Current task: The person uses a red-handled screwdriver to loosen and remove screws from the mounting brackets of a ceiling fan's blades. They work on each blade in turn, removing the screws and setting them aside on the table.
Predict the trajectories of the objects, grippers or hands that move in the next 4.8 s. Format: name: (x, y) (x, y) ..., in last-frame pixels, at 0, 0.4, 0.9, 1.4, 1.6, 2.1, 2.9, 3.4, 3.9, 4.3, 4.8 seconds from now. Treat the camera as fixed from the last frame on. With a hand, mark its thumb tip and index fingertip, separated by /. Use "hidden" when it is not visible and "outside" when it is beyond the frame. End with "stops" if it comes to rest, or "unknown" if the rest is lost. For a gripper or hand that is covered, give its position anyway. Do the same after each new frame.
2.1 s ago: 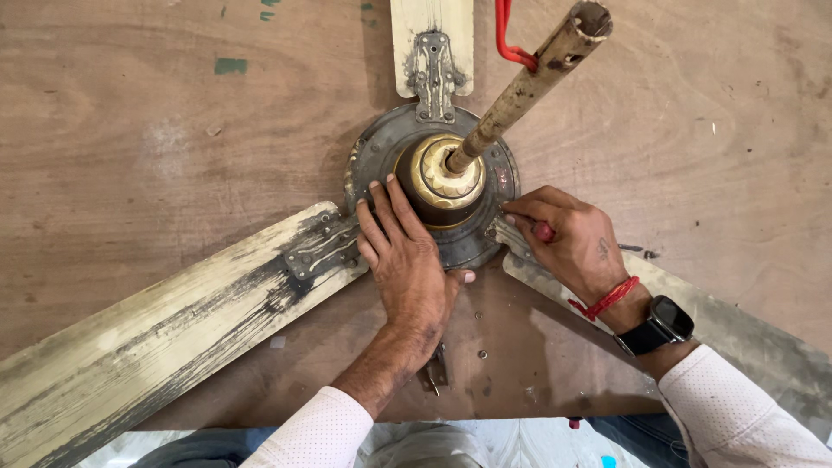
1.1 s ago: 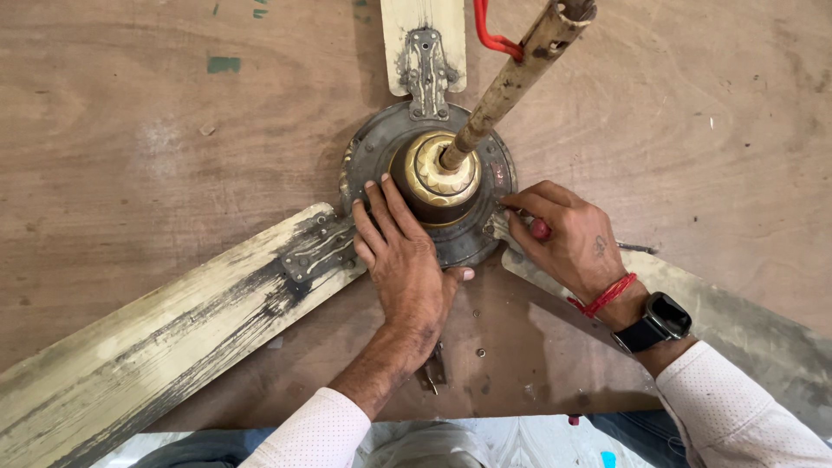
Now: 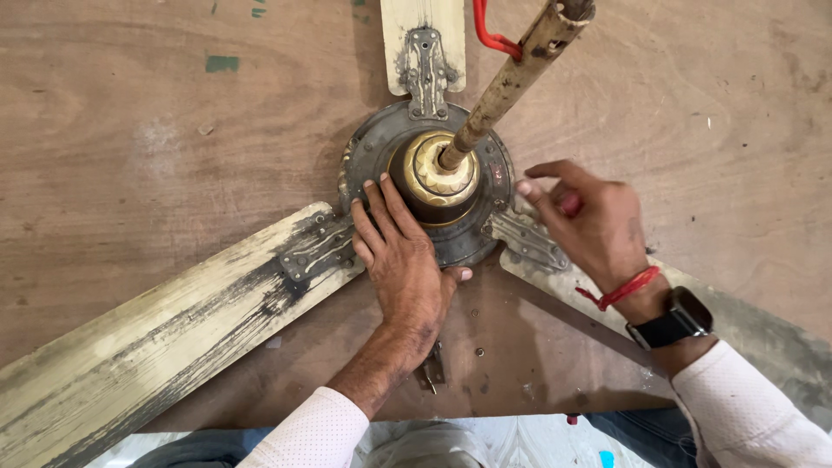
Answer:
red-handled screwdriver: (569, 204) (617, 198) (597, 182) (577, 184) (570, 188) (561, 191) (554, 192) (556, 190) (552, 191) (548, 194) (544, 193)
right hand: (523, 190)/(537, 178) (632, 174)/(651, 114) (615, 157)/(635, 128) (584, 182)/(625, 151) (575, 189)/(609, 162) (567, 191)/(592, 165) (561, 188)/(592, 150) (568, 189)/(595, 150) (564, 192)/(586, 155) (562, 189)/(571, 155) (560, 189)/(590, 160)

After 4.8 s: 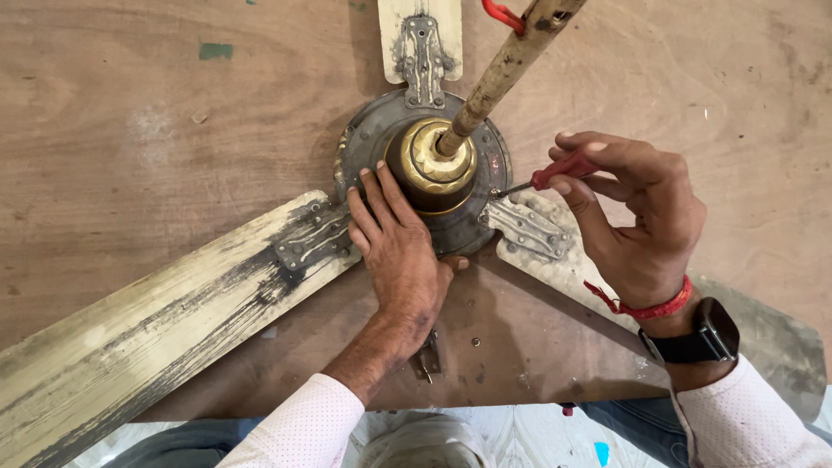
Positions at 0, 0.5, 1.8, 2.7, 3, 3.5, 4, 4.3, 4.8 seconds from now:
right hand: (561, 175)/(593, 142) (569, 170)/(588, 141) (571, 171)/(590, 161) (568, 172)/(588, 150) (575, 168)/(594, 150) (563, 176)/(593, 161) (565, 176)/(609, 169) (568, 174)/(606, 159) (568, 180)/(606, 170)

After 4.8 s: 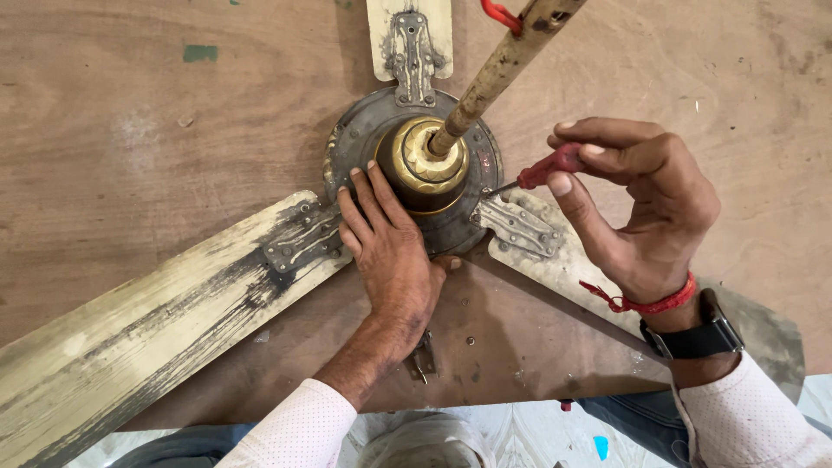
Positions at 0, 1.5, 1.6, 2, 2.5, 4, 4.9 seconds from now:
right hand: (561, 176)/(599, 165) (562, 166)/(601, 169) (555, 174)/(598, 169) (563, 176)/(595, 171) (556, 177)/(594, 165) (565, 165)/(618, 161) (571, 170)/(611, 170)

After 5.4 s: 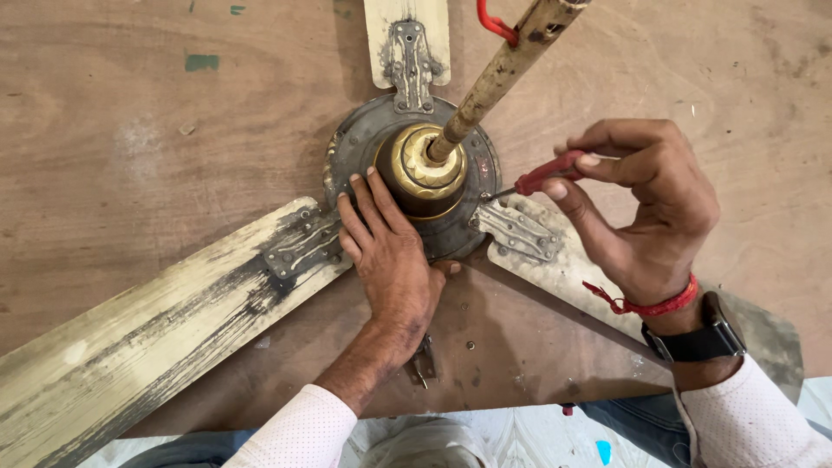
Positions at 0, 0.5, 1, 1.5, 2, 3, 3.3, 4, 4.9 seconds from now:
right hand: (555, 176)/(594, 172) (547, 178)/(595, 169) (552, 173)/(600, 174) (566, 172)/(604, 166) (571, 169)/(612, 172) (559, 171)/(607, 172) (566, 169)/(612, 168) (565, 169)/(606, 174) (554, 176)/(609, 166)

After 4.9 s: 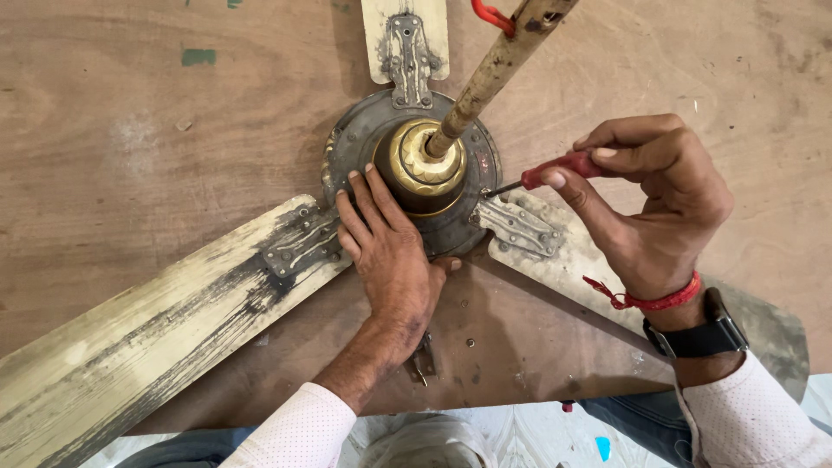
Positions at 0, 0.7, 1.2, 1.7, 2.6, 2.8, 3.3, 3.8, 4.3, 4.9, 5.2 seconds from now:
right hand: (555, 169)/(611, 158) (558, 166)/(618, 154) (558, 161)/(624, 153) (561, 163)/(619, 154) (561, 166)/(616, 157) (572, 156)/(619, 151) (557, 167)/(607, 157) (554, 166)/(612, 159) (566, 158)/(604, 149) stops

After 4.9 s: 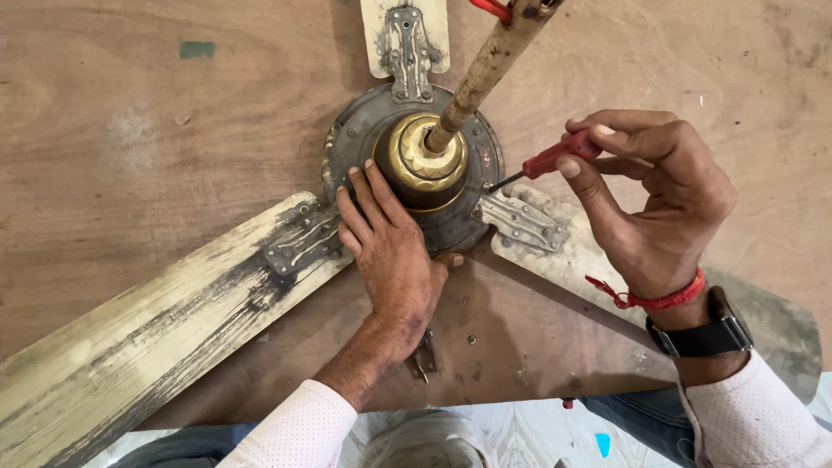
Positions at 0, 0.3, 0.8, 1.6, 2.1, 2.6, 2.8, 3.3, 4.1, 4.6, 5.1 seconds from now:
right hand: (568, 154)/(600, 138) (565, 157)/(603, 143) (566, 156)/(605, 135) (563, 151)/(609, 128) (557, 157)/(605, 123) (558, 155)/(600, 133) (552, 160)/(599, 137) (556, 157)/(603, 134) (556, 162)/(592, 134) (543, 173)/(582, 146) (546, 173)/(583, 157)

